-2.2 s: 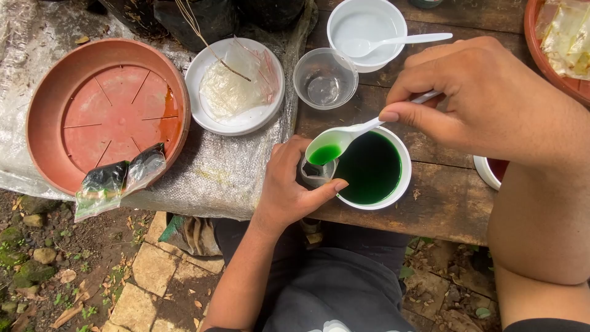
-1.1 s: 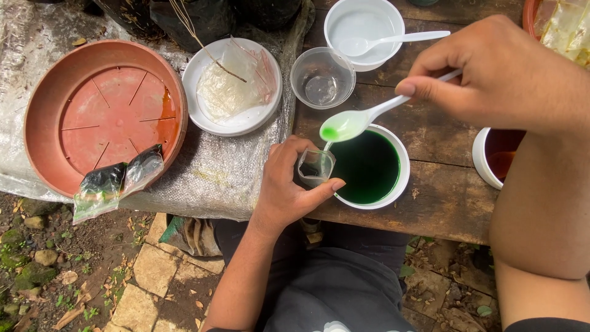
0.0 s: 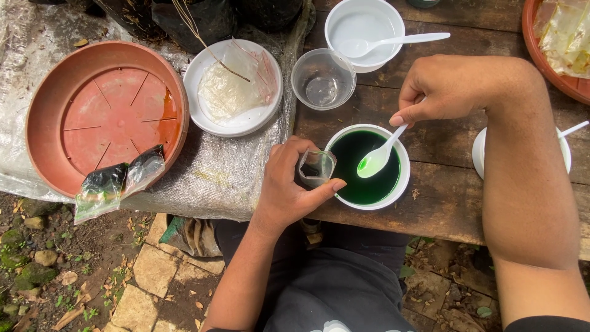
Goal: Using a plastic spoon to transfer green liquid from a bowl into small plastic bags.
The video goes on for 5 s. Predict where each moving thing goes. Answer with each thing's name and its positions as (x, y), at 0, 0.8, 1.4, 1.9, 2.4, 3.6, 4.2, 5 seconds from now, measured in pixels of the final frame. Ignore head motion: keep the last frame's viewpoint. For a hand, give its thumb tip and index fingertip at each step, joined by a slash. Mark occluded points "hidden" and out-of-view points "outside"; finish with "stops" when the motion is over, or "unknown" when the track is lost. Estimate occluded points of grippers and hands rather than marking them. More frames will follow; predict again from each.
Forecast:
white plastic spoon: (389, 144) (383, 136) (380, 111) (365, 122) (360, 132) (382, 138) (380, 136) (388, 132)
right hand: (394, 124)/(419, 131) (390, 119)/(408, 126) (402, 88)/(404, 97) (387, 110)/(391, 109) (379, 123)/(387, 122) (392, 135)/(402, 132) (391, 133)/(403, 132) (401, 125)/(411, 127)

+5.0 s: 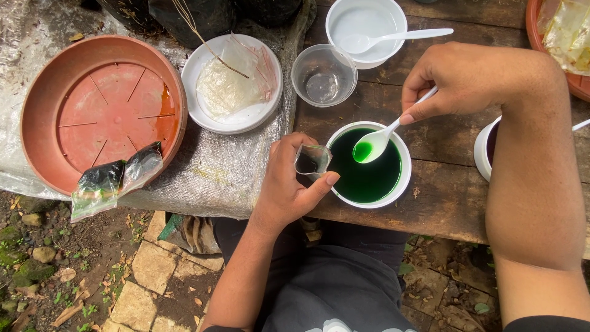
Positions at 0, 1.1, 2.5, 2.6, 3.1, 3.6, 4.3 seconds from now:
white plastic spoon: (389, 129) (382, 111) (394, 131) (390, 135) (387, 131) (396, 115) (372, 119)
right hand: (403, 123)/(413, 125) (402, 114)/(406, 105) (412, 120)/(416, 121) (405, 125)/(407, 127) (399, 125)/(402, 126) (416, 108)/(416, 109) (395, 120)/(396, 103)

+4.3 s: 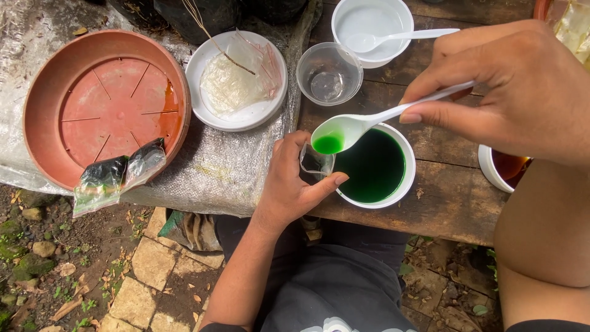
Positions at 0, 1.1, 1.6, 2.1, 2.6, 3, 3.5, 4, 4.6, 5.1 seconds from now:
white plastic spoon: (378, 117) (374, 137) (396, 124) (390, 137) (389, 132) (395, 127) (397, 113) (382, 117) (373, 129) (364, 145)
right hand: (401, 118)/(402, 102) (394, 145)/(399, 129) (414, 117)/(420, 115) (401, 130)/(409, 131) (401, 127)/(403, 129) (412, 119)/(413, 120) (421, 107)/(423, 105) (399, 117)/(402, 109) (395, 130)/(396, 116) (389, 147)/(395, 135)

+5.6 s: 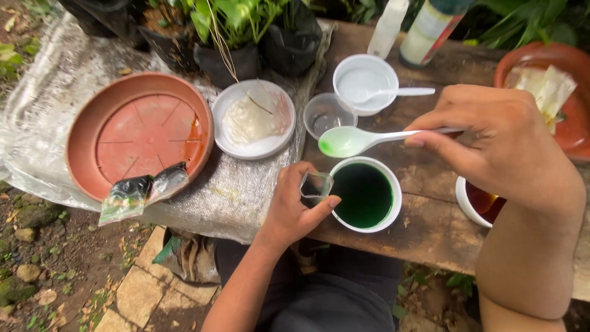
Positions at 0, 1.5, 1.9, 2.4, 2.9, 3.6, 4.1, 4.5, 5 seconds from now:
white plastic spoon: (383, 137) (403, 143) (400, 135) (388, 132) (388, 135) (395, 134) (413, 132) (414, 125) (402, 124)
small clear plastic bag: (315, 185) (329, 97) (335, 111) (339, 119) (339, 130) (345, 139) stops
left hand: (338, 200)/(317, 176) (347, 111)/(338, 90) (355, 134)/(339, 103) (359, 139)/(340, 113) (356, 150)/(345, 124) (363, 161)/(349, 130) (367, 164)/(351, 131) stops
right hand: (407, 141)/(407, 133) (422, 142)/(412, 140) (417, 128)/(415, 123) (412, 96)/(394, 114) (413, 98)/(395, 116) (421, 94)/(404, 114) (452, 83)/(428, 107) (466, 86)/(440, 105) (453, 99)/(428, 112)

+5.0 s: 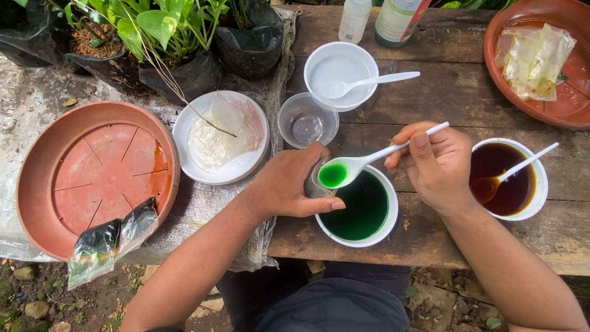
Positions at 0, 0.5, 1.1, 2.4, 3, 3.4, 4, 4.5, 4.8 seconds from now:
white plastic spoon: (374, 156) (360, 172) (356, 180) (378, 177) (376, 175) (378, 174) (385, 156) (369, 157) (365, 162)
right hand: (420, 132)/(399, 142) (382, 170)/(367, 166) (371, 181)/(362, 173) (379, 130)/(377, 158) (380, 129)/(375, 156) (386, 125)/(378, 152) (430, 110)/(406, 132) (414, 133)/(391, 144) (404, 145)/(382, 153)

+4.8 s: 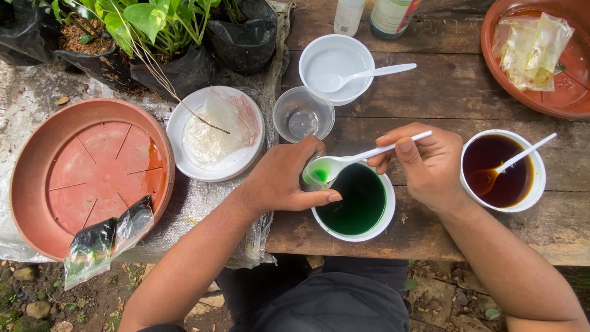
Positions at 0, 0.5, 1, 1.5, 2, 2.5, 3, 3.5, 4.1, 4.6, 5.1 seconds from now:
white plastic spoon: (361, 156) (361, 159) (374, 146) (380, 164) (375, 165) (371, 164) (371, 162) (376, 161) (380, 147) (361, 153) (362, 158)
right hand: (400, 137)/(378, 146) (406, 140)/(379, 152) (426, 114)/(397, 126) (392, 111)/(383, 138) (382, 118)/(373, 144) (384, 117)/(372, 142) (390, 113)/(373, 139) (400, 108)/(381, 134) (437, 106)/(407, 124) (406, 127)/(381, 137) (402, 141)/(371, 147)

